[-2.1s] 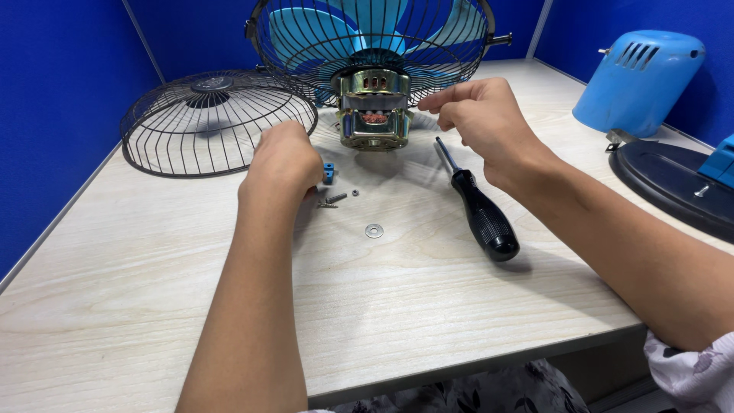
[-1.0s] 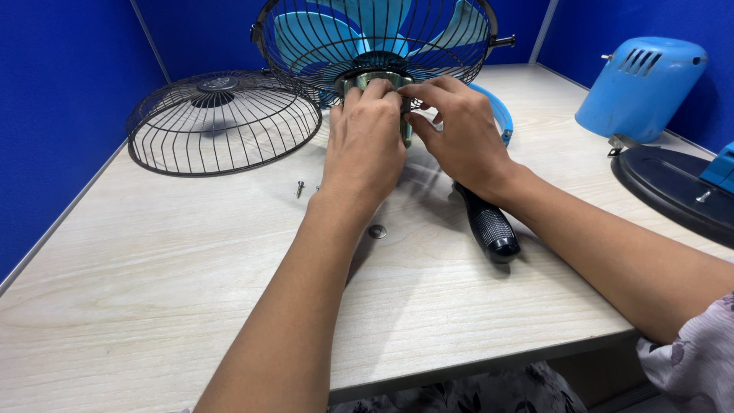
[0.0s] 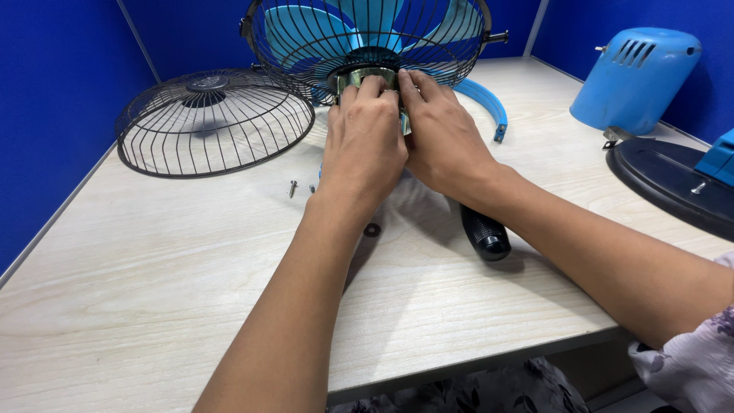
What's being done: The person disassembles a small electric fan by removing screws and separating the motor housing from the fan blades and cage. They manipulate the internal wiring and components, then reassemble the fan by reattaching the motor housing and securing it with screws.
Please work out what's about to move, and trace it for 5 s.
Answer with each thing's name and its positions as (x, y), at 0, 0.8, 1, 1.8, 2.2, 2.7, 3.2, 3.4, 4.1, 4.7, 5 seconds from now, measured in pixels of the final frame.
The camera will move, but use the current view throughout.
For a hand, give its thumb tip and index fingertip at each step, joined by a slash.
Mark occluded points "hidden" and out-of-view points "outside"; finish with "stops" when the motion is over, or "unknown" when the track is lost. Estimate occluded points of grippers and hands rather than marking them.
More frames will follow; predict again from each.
fan motor with blue blades and rear cage: (369, 68) (372, 62) (372, 62) (372, 62) (372, 62) (372, 60) (362, 63) (361, 61) (389, 26) (397, 47) (392, 60)
left hand: (386, 118)/(392, 102) (375, 75)/(375, 78) (377, 91)/(381, 87) (321, 124)/(310, 127) (319, 168)/(301, 163) (405, 105)/(343, 112) (400, 121)/(335, 97) (389, 120)/(341, 111) (407, 83)/(380, 64) (392, 88)/(411, 100) (391, 84)/(401, 105)
right hand: (406, 140)/(406, 69) (412, 100)/(395, 86) (405, 109)/(386, 99) (421, 87)/(401, 86) (424, 87)/(405, 89) (431, 121)/(415, 114) (424, 133)/(400, 109) (419, 131)/(400, 117) (463, 69)/(436, 25) (459, 68)/(440, 37) (457, 64)/(434, 56)

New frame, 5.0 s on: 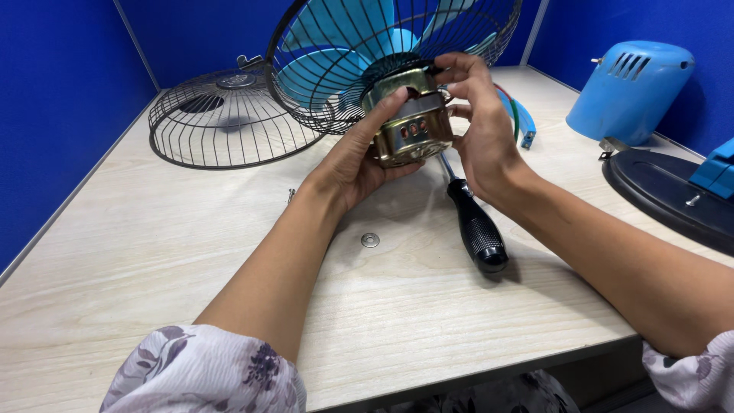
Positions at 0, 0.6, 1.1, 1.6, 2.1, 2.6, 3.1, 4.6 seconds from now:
fan motor with blue blades and rear cage: (398, 73) (377, 69) (367, 66) (366, 67) (371, 66) (393, 62) (385, 73) (375, 79)
left hand: (397, 97)/(406, 116) (369, 83)/(393, 104) (337, 76)/(391, 88) (318, 81)/(385, 86) (320, 85)/(386, 92) (350, 71)/(402, 100) (370, 59)/(377, 116) (395, 102)/(366, 129)
right hand: (463, 79)/(440, 70) (449, 101)/(437, 67) (443, 108)/(421, 115) (463, 69)/(461, 62) (419, 94)/(386, 116) (413, 93)/(391, 101) (395, 107)/(384, 117) (424, 124)/(420, 123)

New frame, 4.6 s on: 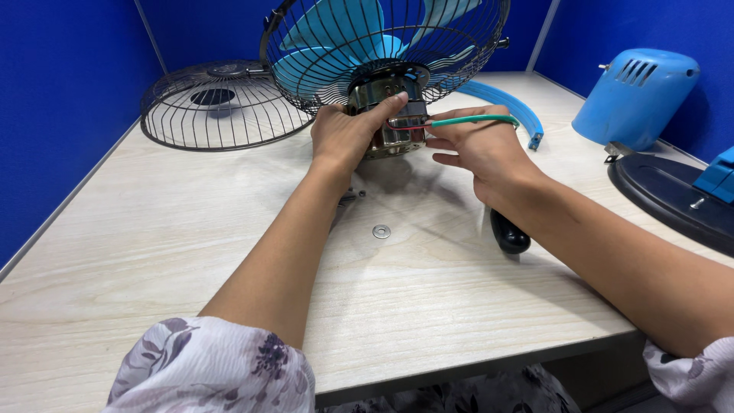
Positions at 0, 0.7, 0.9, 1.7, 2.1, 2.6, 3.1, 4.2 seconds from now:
right hand: (432, 124)/(427, 123) (429, 120)/(434, 119) (421, 114)/(425, 114) (426, 121)/(427, 124) stops

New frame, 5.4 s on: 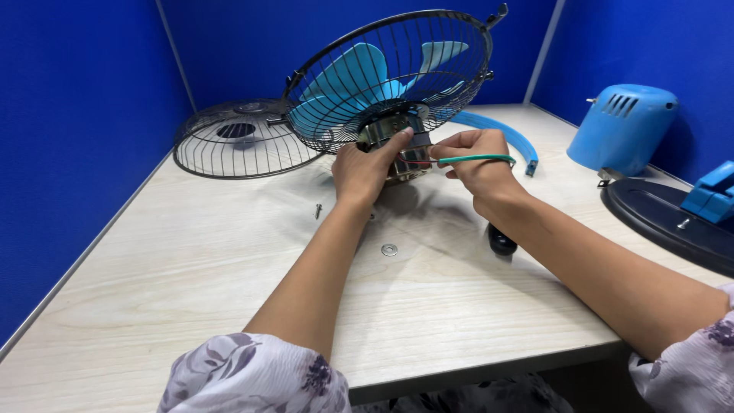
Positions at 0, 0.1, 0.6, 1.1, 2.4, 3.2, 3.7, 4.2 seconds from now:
right hand: (431, 149)/(434, 153) (433, 149)/(434, 153) (430, 150)/(431, 155) (430, 150)/(431, 154) (436, 148)/(432, 153) (441, 141)/(440, 147) (442, 140)/(434, 145) (454, 149)/(437, 146)

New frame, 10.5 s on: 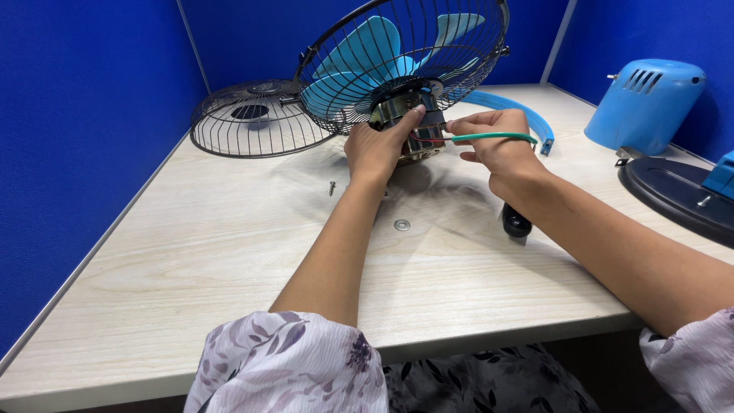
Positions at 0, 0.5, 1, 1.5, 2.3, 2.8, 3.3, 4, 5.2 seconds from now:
right hand: (452, 124)/(448, 128) (450, 127)/(447, 132) (450, 127)/(451, 132) (452, 125)/(449, 129) (457, 127)/(452, 124) (445, 128)/(435, 99) (445, 124)/(440, 101) (451, 129)/(443, 101) (449, 121)/(445, 90)

